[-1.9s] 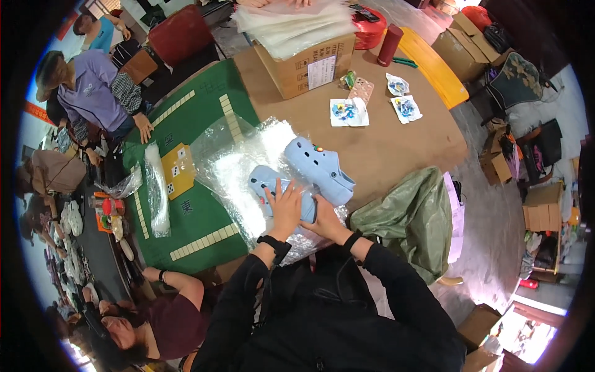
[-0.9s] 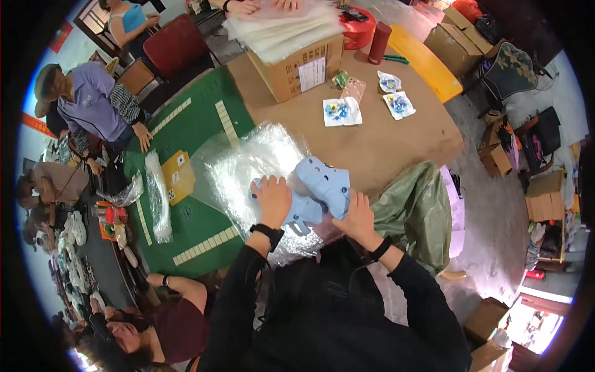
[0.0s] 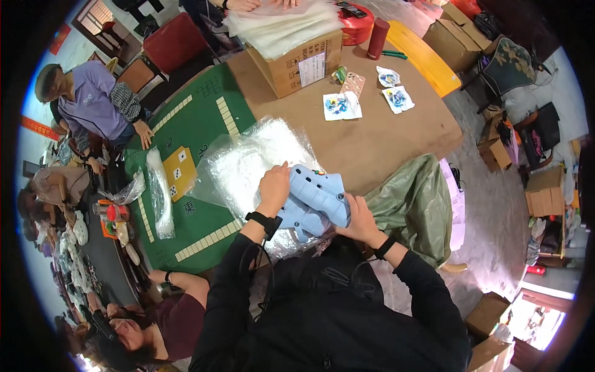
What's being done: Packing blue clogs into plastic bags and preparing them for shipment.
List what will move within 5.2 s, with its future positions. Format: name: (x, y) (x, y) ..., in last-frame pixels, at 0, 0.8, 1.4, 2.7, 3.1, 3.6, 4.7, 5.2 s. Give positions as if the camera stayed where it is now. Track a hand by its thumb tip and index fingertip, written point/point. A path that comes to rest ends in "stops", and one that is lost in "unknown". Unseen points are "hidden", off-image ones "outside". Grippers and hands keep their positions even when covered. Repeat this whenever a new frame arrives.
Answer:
light blue clog: (320, 193) (307, 180) (296, 173) (297, 182) (300, 180) (293, 183) stops
left hand: (289, 171)/(287, 166) (293, 191)/(294, 174) (281, 200)/(279, 182) (250, 200)/(232, 190) (258, 207)/(254, 193) (255, 205)/(237, 198) (277, 226)/(265, 204) (284, 187)/(279, 170)
right hand: (339, 227)/(347, 194) (322, 213)/(333, 183) (314, 203)/(324, 171) (323, 208)/(329, 179) (325, 205)/(334, 180) (314, 209)/(325, 183) (317, 214)/(325, 182) (316, 242)/(315, 198)

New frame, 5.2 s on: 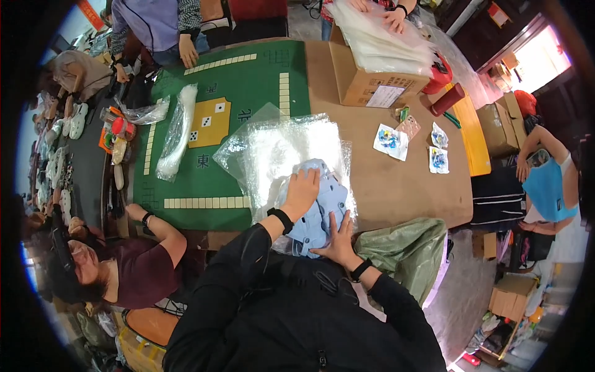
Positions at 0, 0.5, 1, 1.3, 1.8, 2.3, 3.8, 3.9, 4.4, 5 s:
light blue clog: (308, 219) (307, 218) (306, 211) (295, 190) (286, 180) (275, 185) (269, 173) (269, 173) (275, 176) (280, 169)
light blue clog: (328, 193) (322, 185) (318, 180) (318, 180) (318, 180) (307, 177) (298, 161) stops
clear plastic bag: (278, 171) (277, 166) (279, 170) (281, 166) (285, 161) (283, 162) (286, 159) (285, 159) (280, 157) (284, 153)
left hand: (310, 188)/(314, 171) (308, 204)/(316, 186) (298, 204)/(305, 185) (294, 205)/(305, 187) (288, 195)/(295, 176) (312, 181)/(317, 166) (321, 190)/(325, 178) (319, 190)/(323, 176) (275, 201)/(252, 177) (258, 188)/(258, 181)
right hand: (315, 251)/(335, 212) (323, 233)/(350, 204) (318, 245)/(335, 222) (310, 227)/(328, 205) (333, 221)/(351, 203) (320, 218)/(335, 202) (306, 213)/(322, 199) (305, 211)/(323, 199) (302, 221)/(312, 216) (300, 210)/(303, 209)

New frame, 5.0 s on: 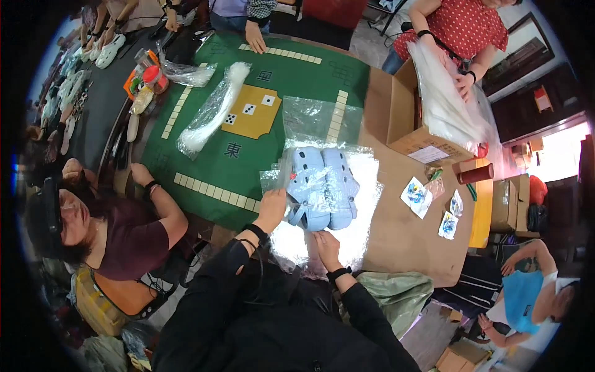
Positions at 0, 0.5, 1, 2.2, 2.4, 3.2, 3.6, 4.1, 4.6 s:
light blue clog: (310, 188) (300, 172) (289, 169) (280, 173) (292, 174) (310, 203) (315, 217) (316, 214) (311, 217)
light blue clog: (339, 187) (332, 169) (324, 161) (327, 163) (342, 161) (362, 202) (361, 207) (354, 195) (348, 197)
clear plastic bag: (321, 176) (304, 159) (299, 161) (306, 164) (322, 164) (339, 198) (334, 206) (329, 200) (323, 198)
left hand: (281, 199)/(283, 192) (287, 214)/(289, 207) (323, 211)/(326, 193) (298, 146)/(296, 137) (311, 143)/(310, 135) (346, 183)/(343, 183) (341, 194)/(341, 188) (322, 188)/(325, 183) (318, 187)/(320, 183)
right hand: (315, 234)/(317, 234) (313, 215)/(315, 215) (341, 203)/(343, 199) (312, 181)/(326, 174) (332, 179)/(338, 172) (333, 204)/(327, 200) (338, 215)/(332, 218) (341, 218)/(333, 214) (335, 219)/(328, 218)

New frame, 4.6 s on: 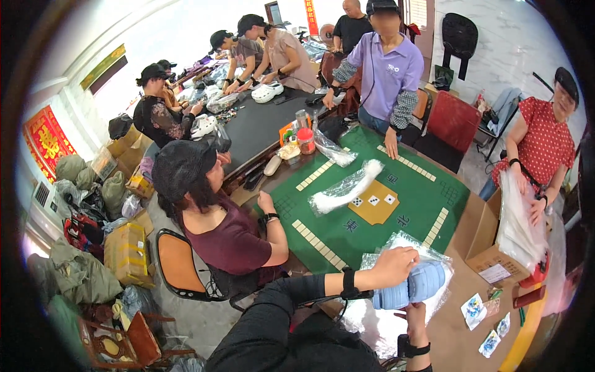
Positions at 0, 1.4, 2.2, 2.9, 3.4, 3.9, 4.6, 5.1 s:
light blue clog: (391, 292) (391, 279) (390, 300) (391, 294) (388, 294) (397, 297) (401, 321) (393, 334)
light blue clog: (427, 281) (424, 274) (415, 297) (414, 291) (412, 290) (419, 291) (426, 316) (419, 319)
clear plastic bag: (408, 278) (402, 267) (403, 284) (402, 280) (401, 280) (406, 282) (411, 301) (404, 308)
left hand: (413, 263)/(415, 261) (426, 289)/(428, 287) (369, 248)/(355, 241) (375, 268)/(379, 274) (374, 266)/(376, 271) (379, 272)/(382, 277) (391, 285)/(398, 276) (393, 275)/(395, 265)
right hand: (406, 302)/(401, 300) (416, 297)/(412, 291) (415, 330)/(407, 321) (407, 313)/(414, 322) (409, 311)/(407, 311) (413, 316)/(415, 319) (412, 347)/(415, 344) (408, 357)/(412, 355)

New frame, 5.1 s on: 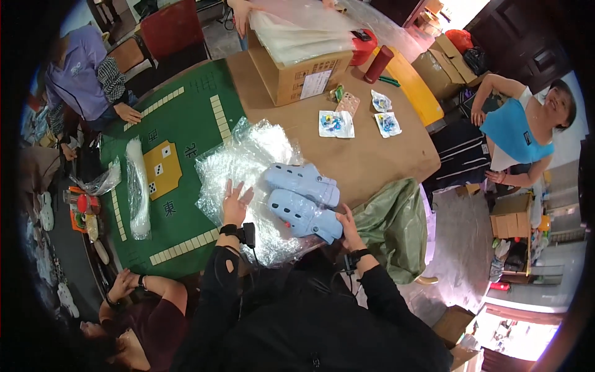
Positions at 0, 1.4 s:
left hand: (238, 189)/(232, 180) (275, 201)/(270, 196)
right hand: (338, 214)/(340, 205) (329, 193)/(327, 180)

